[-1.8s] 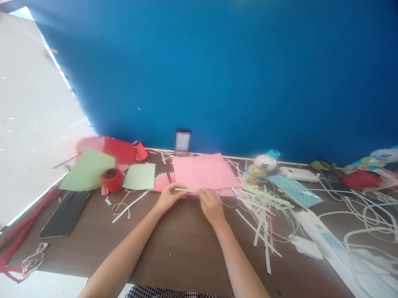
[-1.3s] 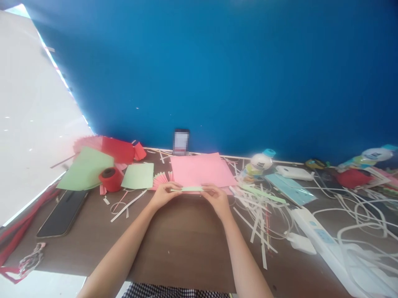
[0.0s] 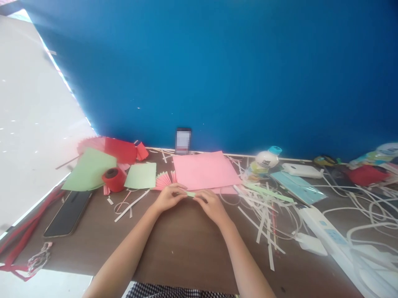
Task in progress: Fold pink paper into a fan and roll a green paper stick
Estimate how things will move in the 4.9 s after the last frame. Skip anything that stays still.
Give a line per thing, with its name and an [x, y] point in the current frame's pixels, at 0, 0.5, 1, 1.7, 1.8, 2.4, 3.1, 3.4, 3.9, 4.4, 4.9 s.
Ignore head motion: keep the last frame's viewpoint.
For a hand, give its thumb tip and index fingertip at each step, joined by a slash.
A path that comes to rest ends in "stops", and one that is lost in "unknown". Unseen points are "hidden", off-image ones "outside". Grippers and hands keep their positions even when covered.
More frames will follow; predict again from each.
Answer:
folded green paper strip: [190, 194] [190, 191] [187, 191] [185, 188] stops
left hand: [186, 196]/[188, 196] [186, 192]/[184, 191] [186, 188]/[185, 180] [178, 180]/[179, 180] [178, 180]/[179, 180] [185, 185]/[184, 181] [172, 176]/[176, 177] [174, 176]/[178, 175] [183, 182]/[185, 181] [179, 180]/[179, 177] [182, 183]/[179, 179]
right hand: [196, 197]/[194, 199] [196, 195]/[192, 192] [192, 194]/[190, 195] [194, 193]/[195, 195] [195, 192]/[196, 194] [194, 189]/[199, 189] [196, 190]/[197, 189] [199, 189]/[201, 187] [199, 188]/[199, 186] [197, 190]/[199, 184] [195, 192]/[194, 191]

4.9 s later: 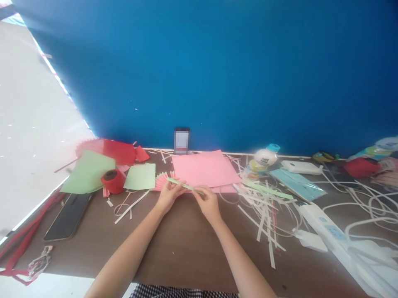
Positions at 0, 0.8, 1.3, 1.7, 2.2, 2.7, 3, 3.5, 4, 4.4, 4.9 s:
folded green paper strip: [186, 186] [189, 190] [191, 194] [191, 192] [192, 189] [190, 194] [189, 194] [190, 194] [189, 193] [189, 190] [188, 190]
left hand: [182, 183]/[178, 180] [182, 190]/[181, 186] [183, 193]/[183, 192] [181, 190]/[183, 190] [182, 190]/[184, 190] [187, 196]/[189, 195] [186, 196]/[188, 196] [186, 194]/[184, 194] [184, 192]/[180, 192] stops
right hand: [195, 192]/[193, 191] [200, 190]/[199, 188] [200, 195]/[201, 194] [203, 193]/[202, 190] [201, 192]/[201, 187] [193, 197]/[188, 196] [193, 198]/[187, 197] [193, 198]/[191, 198] [196, 198]/[193, 198] [199, 194]/[198, 193] [199, 193]/[198, 192]

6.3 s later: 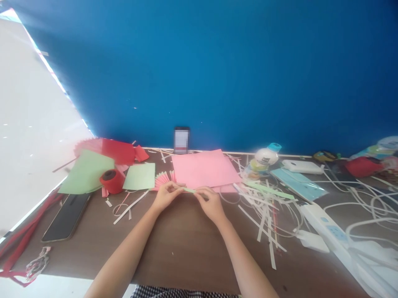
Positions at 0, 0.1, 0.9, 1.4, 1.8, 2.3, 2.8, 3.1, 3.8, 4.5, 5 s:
folded green paper strip: [188, 190] [188, 190] [185, 191] [184, 188] [183, 187] [182, 185] [181, 184] [177, 187] [176, 186] [183, 187] [185, 185]
left hand: [183, 190]/[181, 190] [183, 189]/[180, 190] [178, 182]/[180, 182] [177, 180]/[179, 181] [174, 180]/[177, 180] [172, 179]/[174, 179] [177, 182]/[177, 178] [188, 190]/[186, 183] [185, 187]/[183, 181] [175, 178]/[180, 179] [169, 175]/[176, 176]
right hand: [197, 193]/[195, 195] [196, 193]/[195, 195] [189, 194]/[187, 195] [190, 194]/[192, 195] [193, 192]/[193, 193] [195, 190]/[195, 189] [195, 190]/[195, 189] [192, 190]/[194, 191] [192, 189]/[192, 189] [197, 189]/[197, 185] [200, 188]/[200, 185]

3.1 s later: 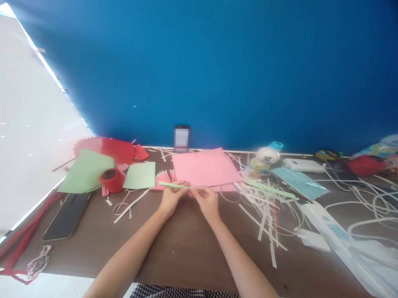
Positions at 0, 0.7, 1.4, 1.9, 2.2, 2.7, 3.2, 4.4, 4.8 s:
folded green paper strip: [177, 186] [176, 186] [183, 186] [185, 185] [187, 184] [189, 190] [190, 191] [190, 201] [190, 200]
left hand: [188, 189]/[186, 182] [185, 186]/[183, 181] [175, 177]/[180, 178] [169, 174]/[177, 176] [170, 175]/[178, 175] [184, 187]/[184, 179] [185, 192]/[186, 191] [184, 200]/[185, 200] [183, 198]/[185, 198]
right hand: [192, 190]/[194, 190] [192, 188]/[192, 188] [198, 188]/[197, 185] [200, 187]/[200, 185] [202, 188]/[201, 185] [196, 193]/[192, 189] [197, 194]/[192, 191] [196, 201]/[195, 204] [196, 197]/[195, 200]

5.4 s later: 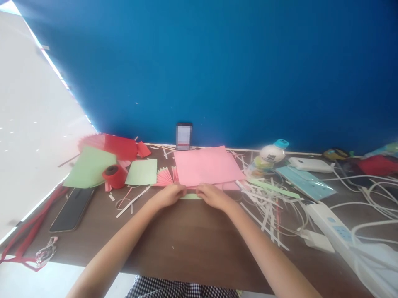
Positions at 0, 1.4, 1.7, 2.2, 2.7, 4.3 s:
left hand: [178, 194]/[183, 198] [175, 195]/[183, 198] [174, 195]/[182, 200] [179, 205]/[182, 208] [185, 201]/[176, 207] [182, 199]/[178, 206]
right hand: [201, 193]/[199, 197] [210, 196]/[209, 201] [215, 197]/[209, 201] [207, 198]/[205, 201] [198, 198]/[198, 203] [198, 197]/[194, 200]

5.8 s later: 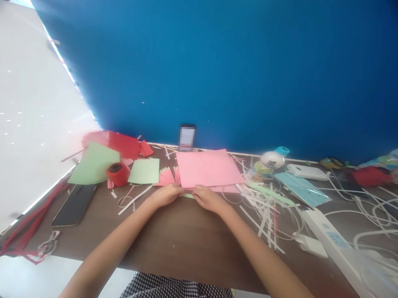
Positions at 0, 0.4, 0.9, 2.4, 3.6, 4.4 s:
folded green paper strip: [188, 195] [188, 196] [190, 197] [194, 197] [196, 198] [198, 203]
left hand: [177, 192]/[180, 199] [180, 197]/[180, 201] [182, 208]/[188, 204] [191, 207]/[195, 194] [194, 208]/[198, 197] [189, 201]/[188, 205]
right hand: [195, 194]/[194, 199] [194, 196]/[193, 200] [198, 202]/[192, 198] [210, 198]/[209, 202] [212, 203]/[206, 199] [207, 205]/[211, 205]

